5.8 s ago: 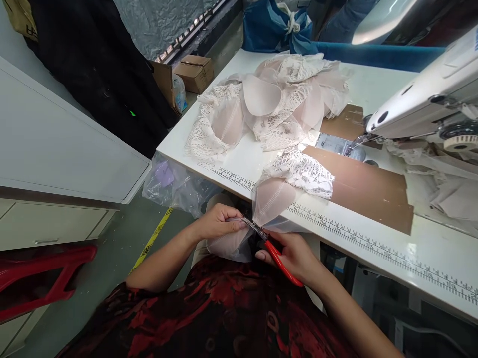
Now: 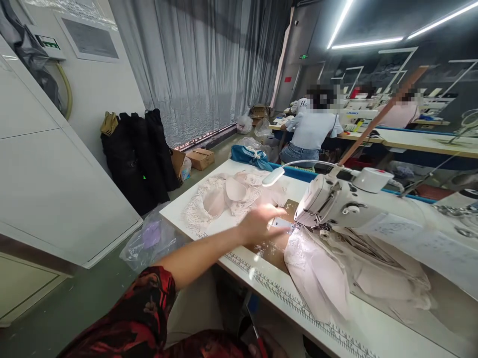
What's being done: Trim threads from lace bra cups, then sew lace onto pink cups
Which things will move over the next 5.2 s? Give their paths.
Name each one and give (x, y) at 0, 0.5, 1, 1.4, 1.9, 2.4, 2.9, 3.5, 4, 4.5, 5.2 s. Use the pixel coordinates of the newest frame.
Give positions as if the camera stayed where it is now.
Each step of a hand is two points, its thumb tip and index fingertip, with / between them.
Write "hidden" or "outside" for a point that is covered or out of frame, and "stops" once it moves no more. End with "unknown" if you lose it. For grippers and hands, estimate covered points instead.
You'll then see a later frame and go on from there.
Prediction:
red and yellow scissors: hidden hidden (260, 346) (256, 336) (222, 307) (218, 304) (229, 303) (227, 307) (242, 301) (252, 345) (240, 341)
pink lace bra cup: hidden (224, 191) (207, 248) (194, 291) (178, 296) (175, 294) (179, 293) (164, 305) (181, 317) (200, 311) (200, 315)
pink lace bra cup: hidden hidden hidden (214, 236) (214, 236) (214, 236) (214, 236) (208, 314) (218, 296) hidden hidden
left hand: (289, 229)/(286, 212) (239, 180)/(232, 185) (228, 217)/(229, 211) (214, 263)/(214, 269) (199, 274)/(204, 281) (196, 275)/(198, 284) (199, 276)/(204, 282) (186, 312)/(186, 329) (201, 292)/(208, 300) (210, 293)/(218, 298) (210, 304)/(218, 310)

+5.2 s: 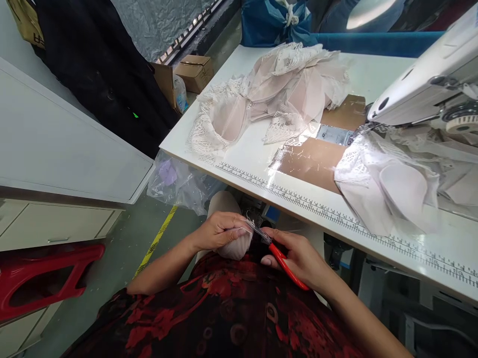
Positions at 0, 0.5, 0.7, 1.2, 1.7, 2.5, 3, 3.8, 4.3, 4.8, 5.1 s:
red and yellow scissors: (279, 256) (279, 255) (281, 256) (287, 252) (306, 262) outside outside (477, 272) outside outside outside
pink lace bra cup: (235, 242) (235, 241) (239, 241) (242, 250) hidden (327, 227) (333, 226) (341, 234) (343, 231) (408, 220) hidden
left hand: (244, 232)/(254, 236) (246, 233)/(255, 236) (249, 234)/(257, 238) (257, 269)/(267, 258) unknown
right hand: (263, 258)/(255, 233) (263, 255)/(263, 248) (264, 257)/(263, 252) (274, 247)/(270, 241) (286, 251)/(281, 244) (455, 232)/(471, 193) (431, 234)/(434, 207) (438, 251)/(439, 219) (440, 221)/(449, 201) outside outside

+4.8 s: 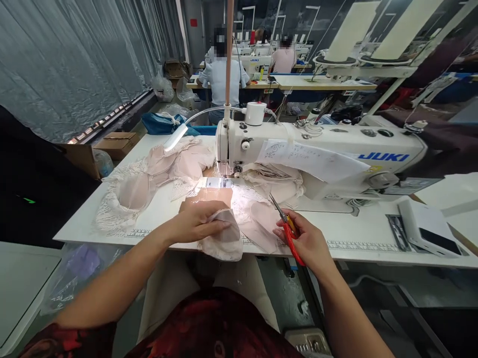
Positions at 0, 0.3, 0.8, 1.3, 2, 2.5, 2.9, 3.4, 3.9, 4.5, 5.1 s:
red and yellow scissors: (288, 232) (308, 238) (314, 245) (328, 237) (332, 237) stops
pink lace bra cup: (221, 234) (261, 214) (252, 207) (253, 207) (250, 208) (246, 206) (244, 207) (246, 208) (252, 197) (245, 212) (247, 213)
left hand: (229, 224)/(234, 220) (260, 206)/(270, 193) (251, 233)/(263, 227) (249, 221)/(260, 212) (241, 206)/(248, 192) (245, 211)/(253, 202) (247, 208)/(255, 202) (245, 205)/(252, 201) (250, 217)/(264, 204) (238, 238)/(254, 236) (245, 237)/(247, 214)
right hand: (275, 229)/(279, 211) (290, 231)/(297, 214) (300, 237)/(307, 220) (328, 235)/(327, 224) (271, 226)/(258, 222) (247, 241)/(246, 230) (262, 231)/(250, 219) (238, 232)/(239, 235) (236, 237)/(243, 216) (252, 248)/(254, 235) (246, 232)/(252, 208)

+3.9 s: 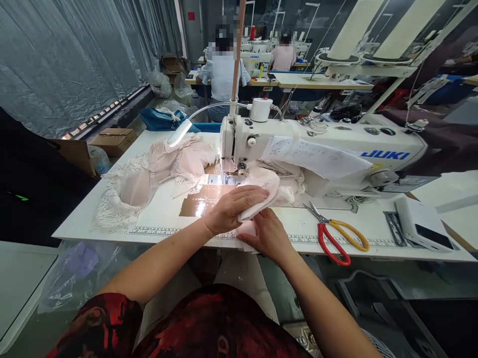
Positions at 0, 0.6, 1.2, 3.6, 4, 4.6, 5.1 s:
red and yellow scissors: (335, 234) (335, 234) (335, 234) hidden (246, 278) (217, 290) (203, 285)
pink lace bra cup: (258, 194) (248, 209) (249, 210) stops
pink lace bra cup: hidden hidden hidden (133, 210) (152, 264) (129, 258) (145, 299)
left hand: (256, 213)/(270, 200) (242, 234)/(257, 233) (248, 234)/(250, 211) (142, 178)/(145, 183) (167, 215)/(166, 226) (139, 229)/(143, 235) (153, 263)/(157, 269)
right hand: (240, 233)/(246, 213) (255, 245)/(257, 231) (249, 229)/(255, 205) unknown

